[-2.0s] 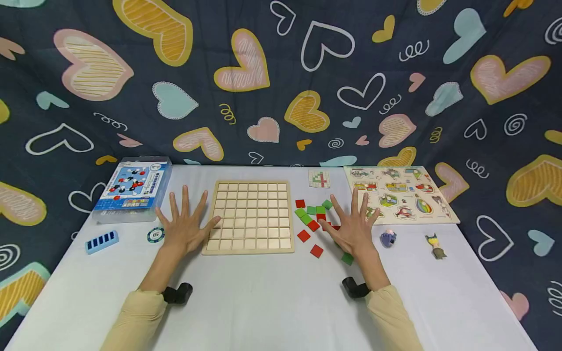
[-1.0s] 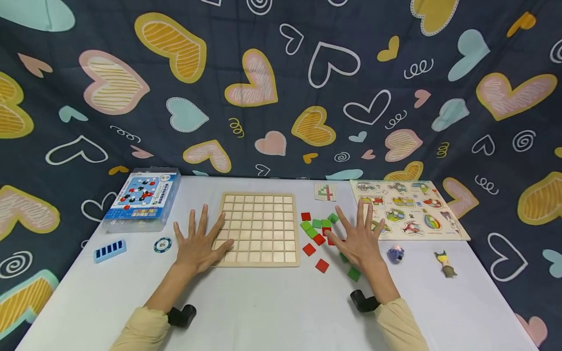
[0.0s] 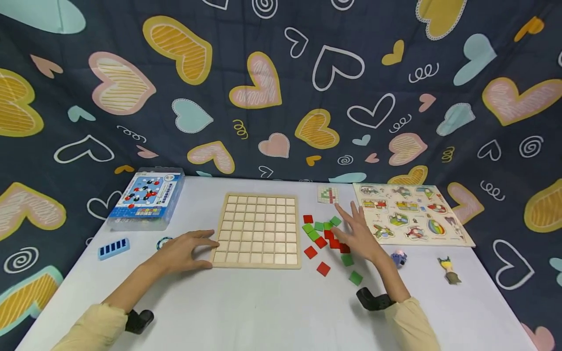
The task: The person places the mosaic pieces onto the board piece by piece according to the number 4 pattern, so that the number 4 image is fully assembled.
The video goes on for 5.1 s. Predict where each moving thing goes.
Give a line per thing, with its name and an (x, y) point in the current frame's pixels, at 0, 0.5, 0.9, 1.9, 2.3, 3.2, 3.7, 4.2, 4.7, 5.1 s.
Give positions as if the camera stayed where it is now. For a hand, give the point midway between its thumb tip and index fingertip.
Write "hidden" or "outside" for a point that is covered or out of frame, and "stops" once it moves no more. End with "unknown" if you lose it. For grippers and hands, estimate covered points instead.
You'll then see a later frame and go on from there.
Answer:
green square mosaic tile: (335, 221) (335, 221) (335, 221) (335, 221) (334, 219) (334, 216) (333, 213) (321, 207) (301, 206) (293, 204)
right hand: (331, 216) (320, 208) (336, 214) (334, 220) (335, 219) (335, 216) (334, 213) (321, 207) (302, 204) (293, 202)

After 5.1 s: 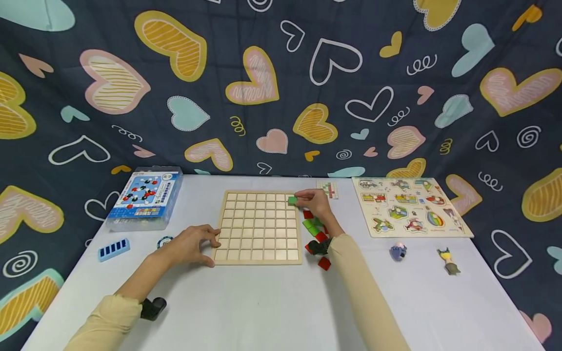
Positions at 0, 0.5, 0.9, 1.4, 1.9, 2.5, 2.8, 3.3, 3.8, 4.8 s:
green square mosaic tile: (292, 201) (281, 197) (275, 197) stops
green square mosaic tile: (356, 273) (356, 273) (356, 273) (356, 273) (356, 273) (356, 273) (356, 273) (356, 273) (356, 273) (338, 254)
right hand: (292, 199) (281, 196) (274, 196) (272, 197) (284, 194) (312, 208) (328, 213) (348, 243) (355, 275) (340, 253)

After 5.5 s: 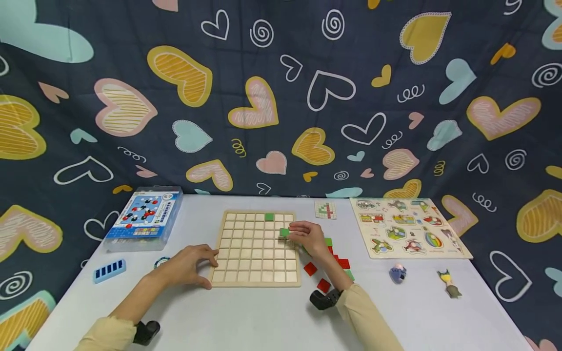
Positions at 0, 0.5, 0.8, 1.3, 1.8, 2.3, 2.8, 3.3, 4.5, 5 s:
green square mosaic tile: (284, 233) (266, 223) (264, 224) (262, 224) stops
right hand: (286, 232) (267, 222) (265, 223) (262, 223) (261, 221) (262, 221) (296, 225) (334, 252) (341, 278) (343, 273)

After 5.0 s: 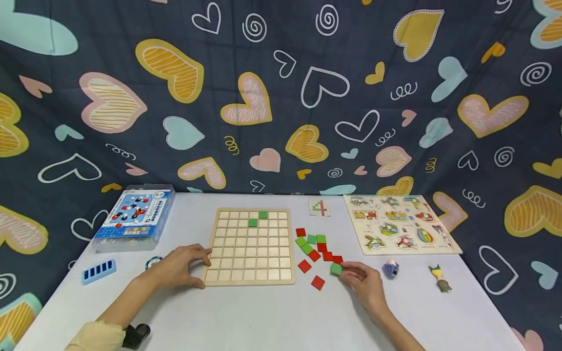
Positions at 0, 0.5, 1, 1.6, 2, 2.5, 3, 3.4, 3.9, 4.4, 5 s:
green square mosaic tile: (335, 269) (321, 258) (293, 243) (262, 233) (252, 231) (247, 231) (244, 231) stops
right hand: (337, 270) (322, 259) (293, 245) (262, 233) (253, 231) (248, 229) (244, 229) (249, 227) (311, 226) (323, 236) (318, 232)

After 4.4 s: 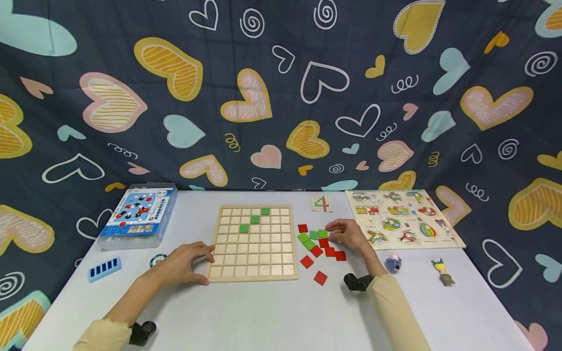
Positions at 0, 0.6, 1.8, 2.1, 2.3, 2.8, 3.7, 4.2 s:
bright green square mosaic tile: (323, 234) (320, 228) (298, 229) (282, 231) (270, 232) (246, 237) (236, 237) (232, 238)
right hand: (325, 232) (320, 229) (297, 229) (282, 231) (269, 233) (245, 237) (235, 236) (233, 237)

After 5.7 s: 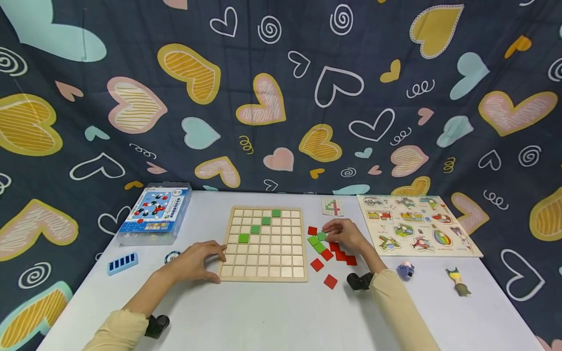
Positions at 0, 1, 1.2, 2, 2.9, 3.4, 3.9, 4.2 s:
green square mosaic tile: (321, 236) (319, 232) (310, 233) (259, 244) (241, 247) stops
right hand: (322, 235) (319, 231) (311, 233) (260, 243) (242, 246) (264, 243) (301, 245) (312, 236)

